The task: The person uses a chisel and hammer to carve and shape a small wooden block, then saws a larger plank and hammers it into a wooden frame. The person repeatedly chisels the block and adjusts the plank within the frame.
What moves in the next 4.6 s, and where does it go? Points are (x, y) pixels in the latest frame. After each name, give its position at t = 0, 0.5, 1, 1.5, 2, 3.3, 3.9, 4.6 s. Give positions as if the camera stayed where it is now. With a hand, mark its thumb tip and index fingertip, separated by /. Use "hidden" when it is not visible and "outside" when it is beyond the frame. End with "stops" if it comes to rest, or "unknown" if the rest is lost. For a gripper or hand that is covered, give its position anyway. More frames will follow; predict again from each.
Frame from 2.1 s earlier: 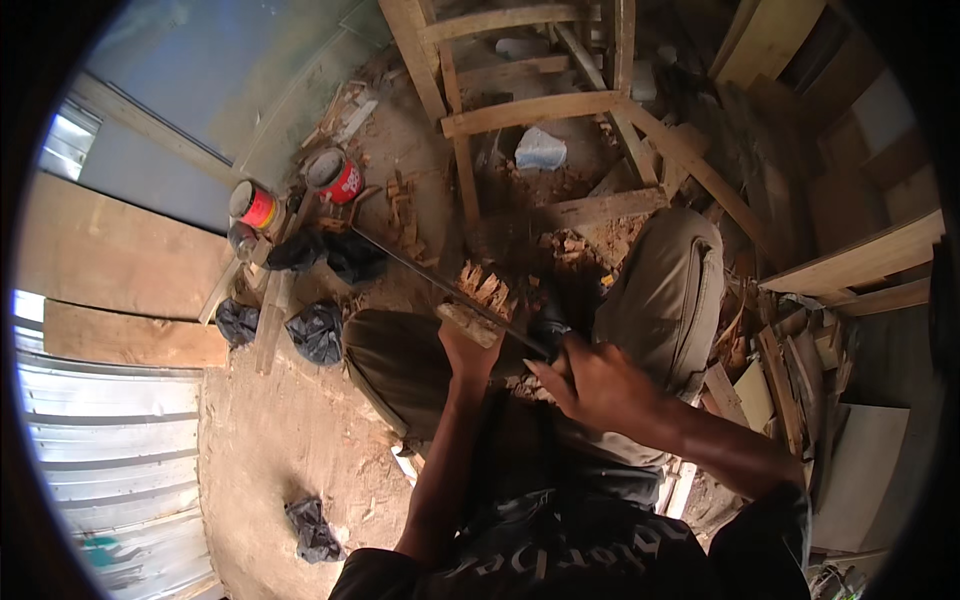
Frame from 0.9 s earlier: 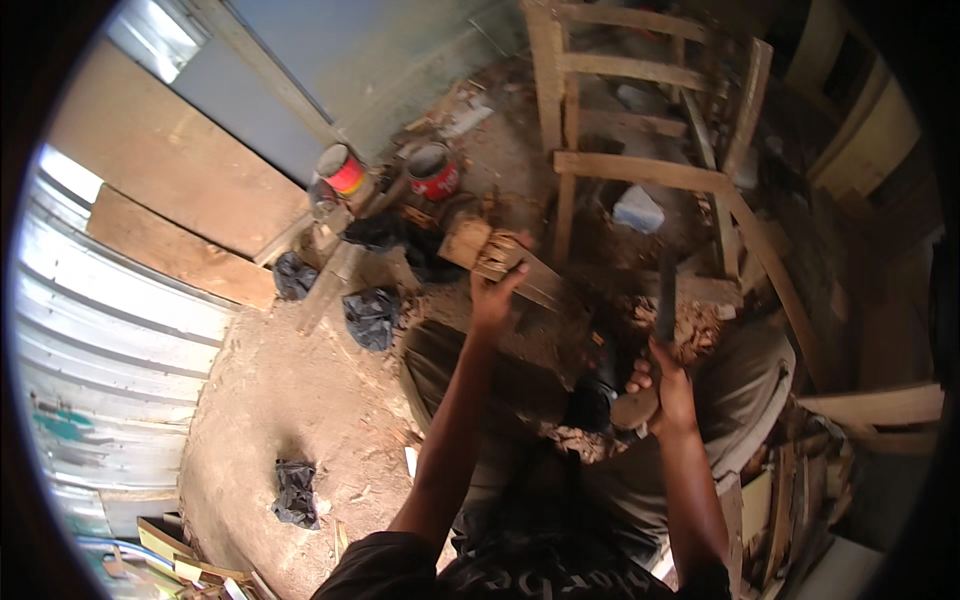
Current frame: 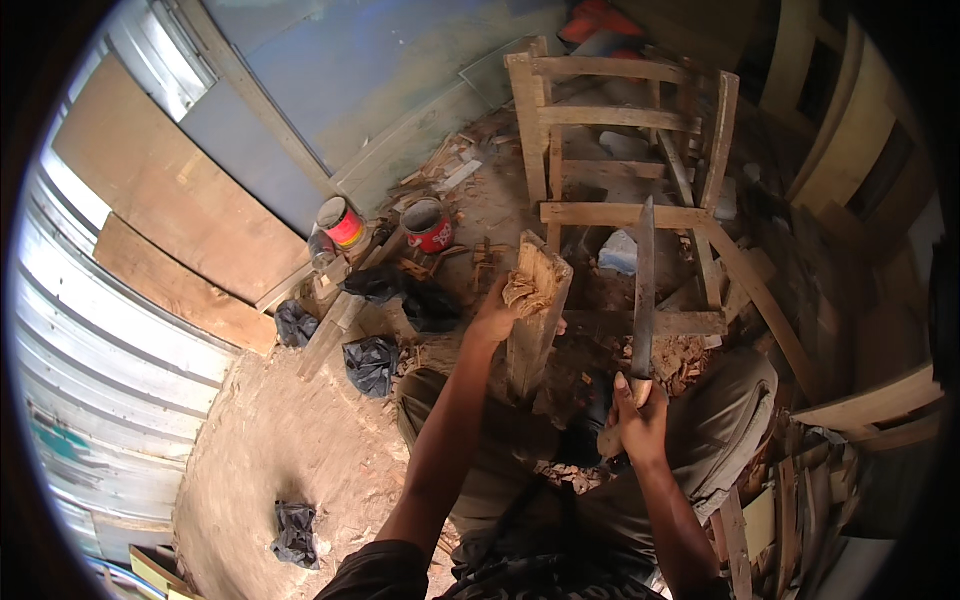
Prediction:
machete with wooden handle: (643, 322) (685, 316) (641, 293) (557, 275) (550, 272) (525, 288) (516, 303) (489, 323)
weathered wooden plank with notched end: (533, 307) (562, 299) (548, 261) (541, 280) (538, 284) (515, 298) (506, 304) (483, 329)
left hand: (530, 292)/(532, 266) (574, 297)/(555, 274) (568, 250)/(517, 216) (527, 240)/(527, 214) (535, 253)/(534, 236) (508, 286)/(502, 272) (491, 291)/(488, 275) (468, 320)/(459, 304)
right hand: (619, 377)/(622, 390) (651, 377)/(646, 378) (620, 364)/(616, 371) (552, 343)/(560, 347) (548, 326)/(558, 333) (542, 361)/(552, 360) (530, 360)/(548, 351) (510, 388)/(528, 368)

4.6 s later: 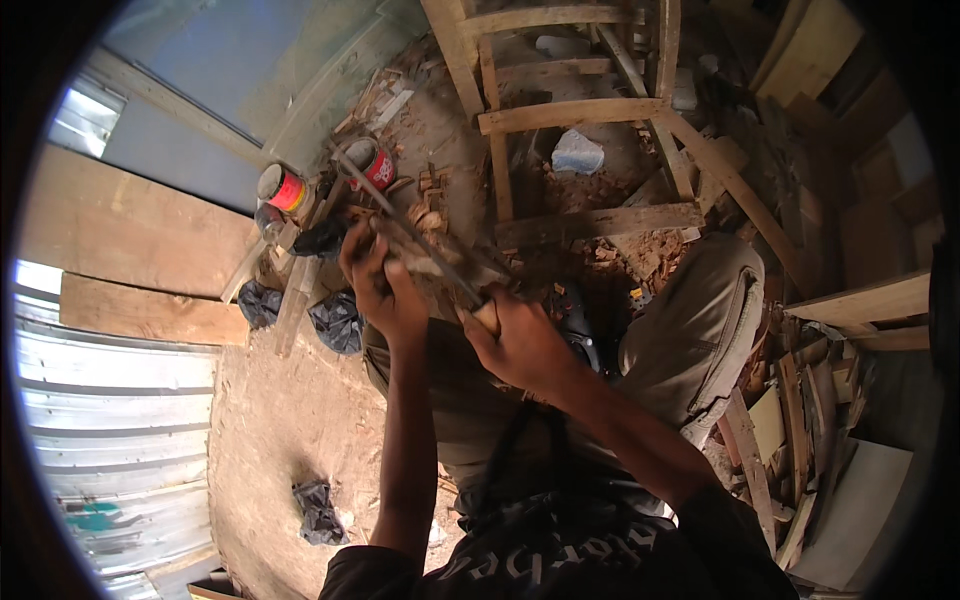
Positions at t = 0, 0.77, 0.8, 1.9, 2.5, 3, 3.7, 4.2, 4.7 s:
machete with wooden handle: (427, 250) (414, 292) (417, 301) (485, 273) (643, 132) (724, 181) (698, 243) stops
weathered wooden plank with notched end: (420, 258) (423, 303) (422, 307) (490, 305) (506, 212) (544, 172) (638, 256) (616, 279) (644, 278)
left hand: (400, 253)/(390, 237) (404, 321)/(388, 304) (405, 331)/(390, 313) (486, 317)/(463, 300) (480, 169)/(463, 134) (539, 108)/(550, 116) (691, 269)/(684, 243) (672, 290)/(677, 262) (650, 287)/(656, 260)
right hand: (462, 319)/(480, 291) (462, 377)/(482, 362) (465, 378)/(485, 364) (573, 325)/(586, 294) (661, 182)/(670, 217) (723, 200)/(720, 224) (671, 302)/(692, 300) (705, 284)/(695, 281) (695, 279)/(692, 279)

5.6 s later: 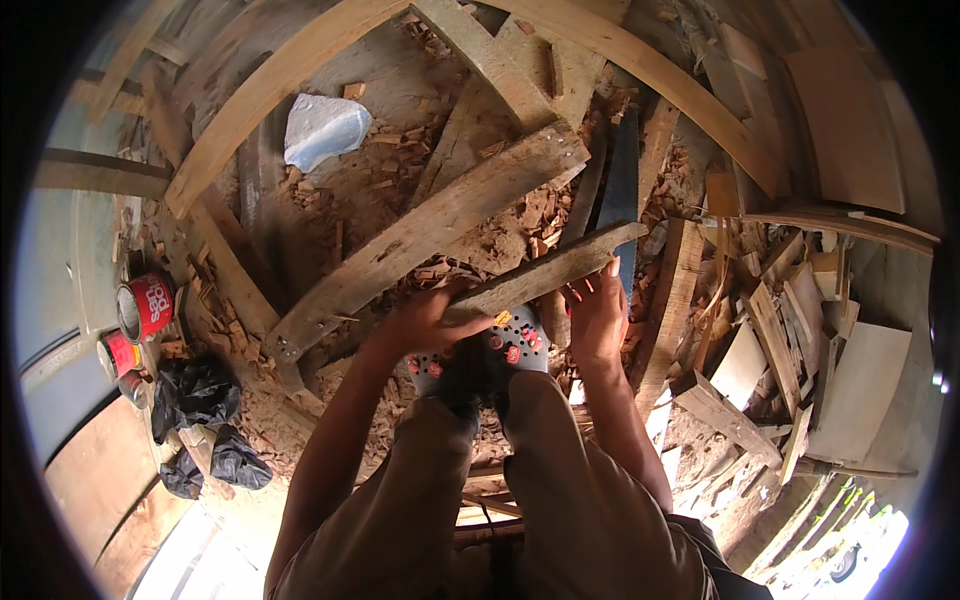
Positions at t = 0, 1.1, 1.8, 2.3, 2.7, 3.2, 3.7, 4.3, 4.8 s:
weathered wooden plank with notched end: (518, 285) (452, 253) (421, 223) (427, 212) (435, 218) (444, 211) (441, 215) (429, 222) (433, 223)
hand saw with orange handle: (619, 210) (619, 210) (619, 210) (665, 245) (593, 233) (579, 240) (571, 225) (542, 152) (573, 117)
left hand: (493, 324)/(474, 289) (378, 373)/(376, 337) (366, 238)/(350, 215) (399, 265)/(363, 215) (446, 237)/(412, 179) (480, 187)/(446, 175) (481, 184)/(448, 167) (481, 188)/(451, 178) (480, 187)/(450, 178)
right hand: (614, 263)/(589, 248) (525, 179)/(539, 178) (579, 348)/(596, 319) (649, 341)/(648, 339) (597, 356)/(589, 357) (578, 353)/(582, 348) (588, 324)/(580, 346) (594, 292)/(586, 309) (608, 226)/(582, 254)

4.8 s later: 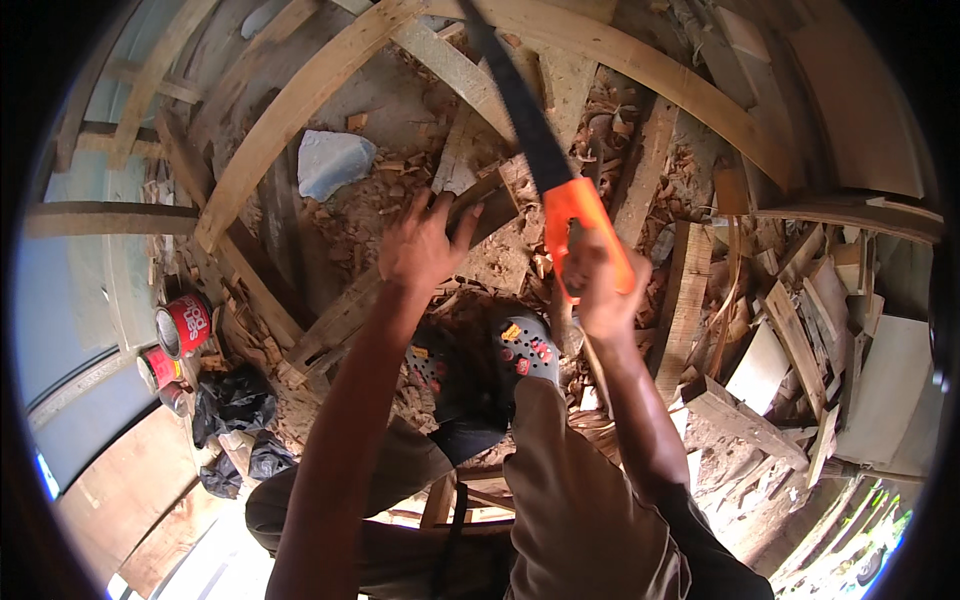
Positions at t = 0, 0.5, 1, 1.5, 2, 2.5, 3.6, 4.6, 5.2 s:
weathered wooden plank with notched end: (435, 247) (441, 245) (443, 244) (440, 244) (442, 244) (415, 266) (434, 246) (425, 247) (434, 241)
hand saw with orange handle: (540, 142) (544, 262) (553, 279) (558, 296) (552, 298) (524, 315) (554, 305) (533, 275) (548, 322)
right hand: (592, 244)/(573, 270) (603, 363)/(595, 367) (598, 370)/(586, 360) (614, 407)/(606, 387) (598, 404)/(597, 378) (608, 395)/(601, 380) (587, 347)/(585, 328) (596, 379)/(588, 378) (575, 344)/(564, 343)

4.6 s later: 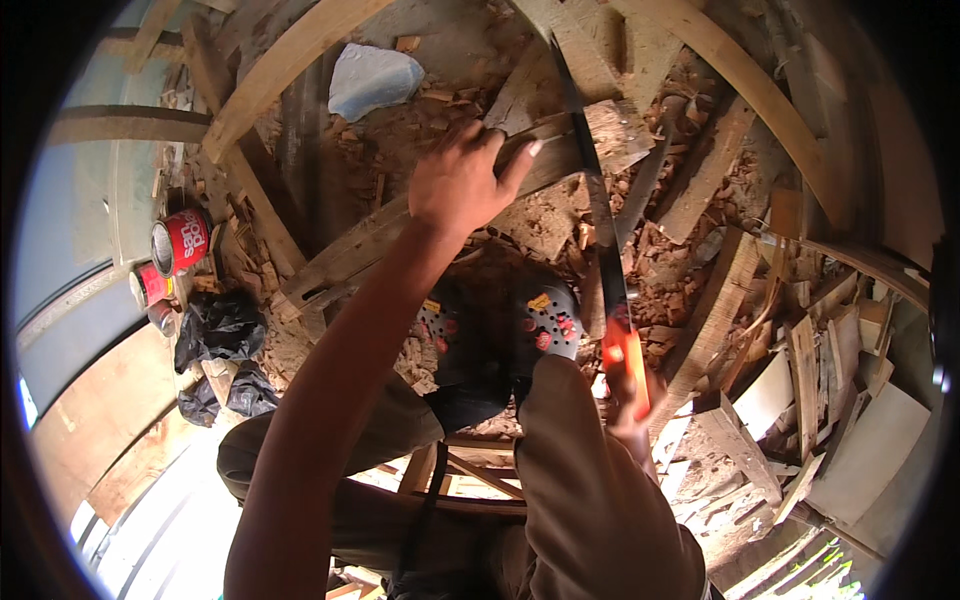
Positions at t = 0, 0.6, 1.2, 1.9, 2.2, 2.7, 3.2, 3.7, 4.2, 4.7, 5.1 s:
weathered wooden plank with notched end: (465, 187) (476, 183) (469, 187) (487, 182) (486, 175) (479, 181) (476, 189) (472, 191) (452, 206) (449, 196) (434, 210)
hand saw with orange handle: (607, 247) (611, 305) (654, 304) (592, 244) (594, 232) (583, 166) (585, 203) (589, 225) (611, 231) (680, 329) (663, 324)
left hand: (532, 150)/(493, 148) (531, 149)/(489, 143) (530, 151)/(491, 149) (519, 161)/(485, 154) (522, 155)/(486, 150) (523, 155)/(486, 153) (525, 157)/(492, 151) (524, 152)/(493, 147) (532, 147)/(499, 144) (511, 178)/(499, 123) (377, 272)/(364, 209)
right hand: (622, 371)/(609, 367) (613, 330)/(595, 326) (652, 448)/(641, 434) (609, 364)/(603, 364) (614, 357)/(604, 357) (598, 320)/(595, 315) (601, 317)/(596, 320) (593, 326)/(594, 322) (614, 374)/(633, 342) (630, 434)/(664, 414) (519, 206)/(504, 145)

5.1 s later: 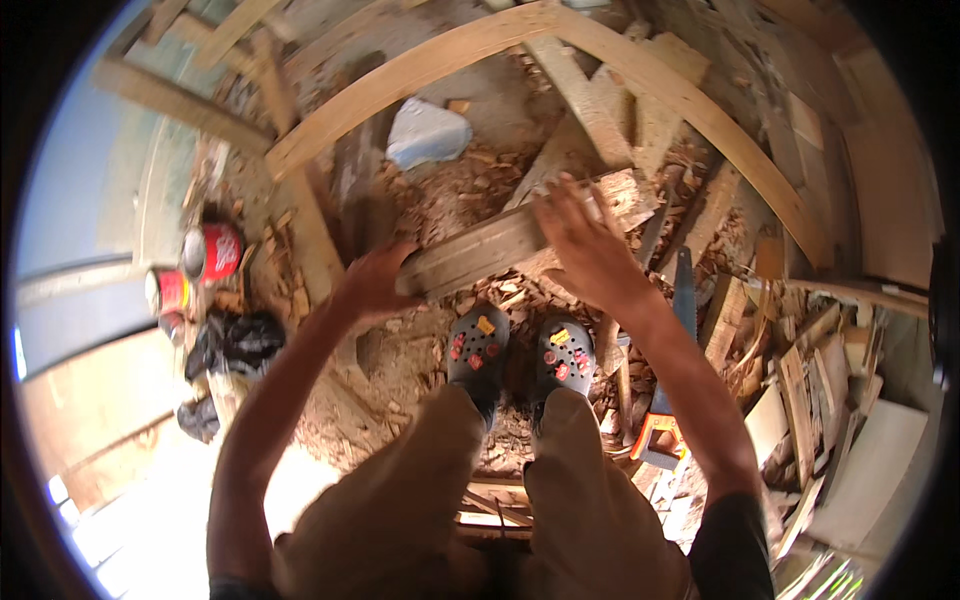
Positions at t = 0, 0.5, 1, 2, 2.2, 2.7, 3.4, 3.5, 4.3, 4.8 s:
weathered wooden plank with notched end: (480, 252) (468, 168) (475, 165) (469, 186) (467, 184) (441, 199) (435, 225) (411, 227) (424, 223) (419, 214)
left hand: (421, 303)/(413, 247) (432, 230)/(402, 194) (409, 226)/(376, 186) (346, 247)/(309, 234) (284, 265)/(285, 266) (313, 270)/(312, 276) (353, 273)/(317, 285) (357, 275)/(316, 286) (317, 234)/(288, 223) (294, 238)/(310, 235)
right hand: (552, 253)/(546, 201) (520, 176)/(513, 124) (610, 125)/(627, 106) (632, 123)/(647, 118) (632, 121)/(648, 116) (634, 118)/(649, 114) (456, 225)/(446, 154) (437, 254)/(400, 193) (437, 251)/(401, 206) (451, 229)/(430, 172)

